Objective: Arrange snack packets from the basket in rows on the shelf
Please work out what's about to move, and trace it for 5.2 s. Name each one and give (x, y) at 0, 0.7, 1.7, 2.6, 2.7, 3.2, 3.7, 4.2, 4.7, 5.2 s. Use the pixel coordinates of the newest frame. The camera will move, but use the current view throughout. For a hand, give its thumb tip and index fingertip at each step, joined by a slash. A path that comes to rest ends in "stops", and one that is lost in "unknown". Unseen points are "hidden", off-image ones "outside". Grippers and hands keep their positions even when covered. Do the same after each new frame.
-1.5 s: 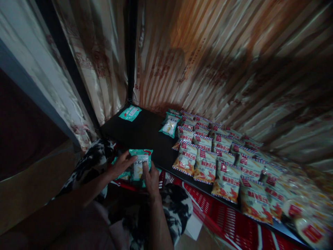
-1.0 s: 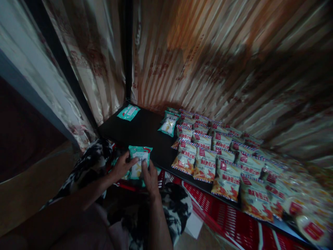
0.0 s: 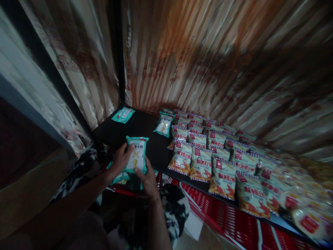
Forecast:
teal and white snack packet: (135, 154) (142, 151) (144, 149) (144, 148) (144, 147) (139, 148) (133, 147) (130, 148) (135, 154) (136, 154)
left hand: (133, 145)/(132, 150) (139, 141)/(137, 146) (139, 141)/(137, 139) (136, 143)/(138, 143) (137, 143)/(139, 143) (137, 146)/(137, 142) (135, 145)/(135, 144) (133, 145)/(133, 144) (135, 151)/(138, 149) (135, 150)/(136, 146)
right hand: (136, 168)/(143, 154) (142, 165)/(147, 152) (145, 163)/(151, 151) (143, 165)/(148, 151) (143, 165)/(148, 152) (139, 167)/(141, 152) (130, 171)/(131, 155) (134, 165)/(137, 154) (141, 163)/(146, 152) (142, 162)/(146, 152)

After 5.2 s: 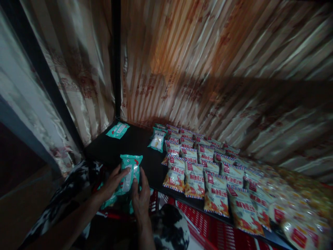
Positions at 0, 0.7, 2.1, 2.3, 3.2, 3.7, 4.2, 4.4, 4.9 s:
teal and white snack packet: (130, 172) (125, 170) (122, 170) (122, 169) (123, 168) (123, 166) (122, 167) (123, 167) (131, 169)
left hand: (129, 168)/(130, 163) (125, 164)/(126, 161) (122, 164)/(123, 163) (122, 164)/(122, 163) (124, 162)/(124, 160) (125, 161)/(124, 158) (124, 162)/(123, 158) (124, 164)/(123, 159) (125, 167)/(127, 162)
right hand: (136, 180)/(141, 169) (136, 180)/(138, 169) (133, 183)/(131, 173) (133, 183)/(130, 174) (134, 181)/(132, 173) (136, 179)/(135, 170) (131, 181)/(132, 171) (129, 183)/(133, 170) (126, 184)/(138, 168)

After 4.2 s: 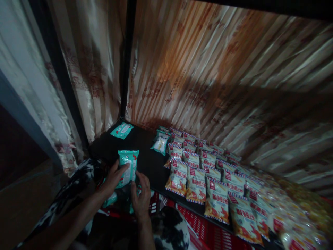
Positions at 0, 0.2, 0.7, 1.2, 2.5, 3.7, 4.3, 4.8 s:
teal and white snack packet: (127, 167) (128, 167) (136, 170) (140, 170) (145, 161) (147, 153) (158, 148) (159, 147)
left hand: (129, 163)/(128, 159) (130, 165)/(128, 160) (131, 168)/(132, 163) (134, 172)/(134, 167) (143, 163)/(140, 159) (145, 158)/(141, 153) (153, 152)/(152, 147) (154, 152)/(152, 145)
right hand: (135, 183)/(136, 172) (133, 184)/(137, 172) (130, 185)/(142, 169) (136, 182)/(141, 170) (150, 175)/(154, 167) (152, 162)/(153, 155) (159, 161)/(163, 153) (160, 160)/(164, 153)

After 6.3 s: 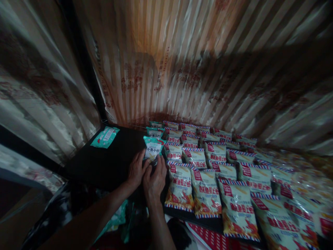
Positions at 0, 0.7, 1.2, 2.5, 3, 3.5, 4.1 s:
left hand: (147, 160)/(146, 150) (146, 160)/(145, 150) (141, 164)/(144, 154) (100, 236)/(109, 218) outside/(108, 227) outside/(107, 223) (90, 239)/(103, 226)
right hand: (152, 166)/(158, 155) (152, 166)/(158, 156) (147, 169)/(150, 159) (122, 219)/(118, 217) (113, 239)/(113, 235) outside outside

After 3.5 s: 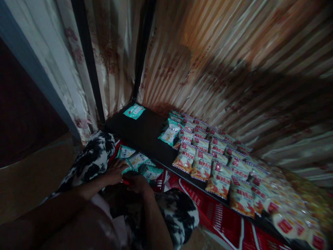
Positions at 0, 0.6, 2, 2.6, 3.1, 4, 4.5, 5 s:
teal and white snack packet: (137, 161) (137, 161) (134, 164) (136, 164) (138, 156) (142, 151) (145, 149) (146, 149)
left hand: (118, 177)/(129, 168) (119, 171)/(127, 168) (131, 167)/(130, 163) (138, 157)/(134, 155) (139, 147)/(136, 148) (140, 144)/(138, 143) (142, 146)/(138, 141) (140, 144)/(138, 141)
right hand: (129, 191)/(127, 180) (127, 179)/(125, 179) (142, 162)/(140, 157) (144, 161)/(141, 156) (142, 163)/(143, 152) (144, 161)/(146, 152) (147, 160)/(150, 150) (152, 160)/(151, 150)

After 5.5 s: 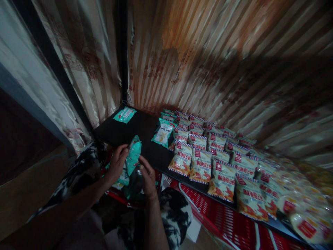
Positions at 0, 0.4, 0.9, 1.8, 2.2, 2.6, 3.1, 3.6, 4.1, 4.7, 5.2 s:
teal and white snack packet: (133, 155) (134, 153) (132, 153) (127, 150) (130, 149) (136, 150) (140, 151) (141, 150) (146, 146) (153, 143) (161, 139)
left hand: (127, 149)/(129, 147) (134, 154)/(132, 146) (135, 152)/(132, 148) (124, 145)/(127, 146) (128, 146)/(130, 144) unknown
right hand: (141, 166)/(139, 157) (143, 167)/(139, 158) (141, 167)/(137, 160) (142, 167)/(138, 158) (142, 165)/(139, 155) (145, 164)/(143, 152) (143, 165)/(144, 152) (139, 164)/(146, 151) (148, 160)/(152, 151) (157, 156)/(160, 150) (161, 155)/(165, 148)

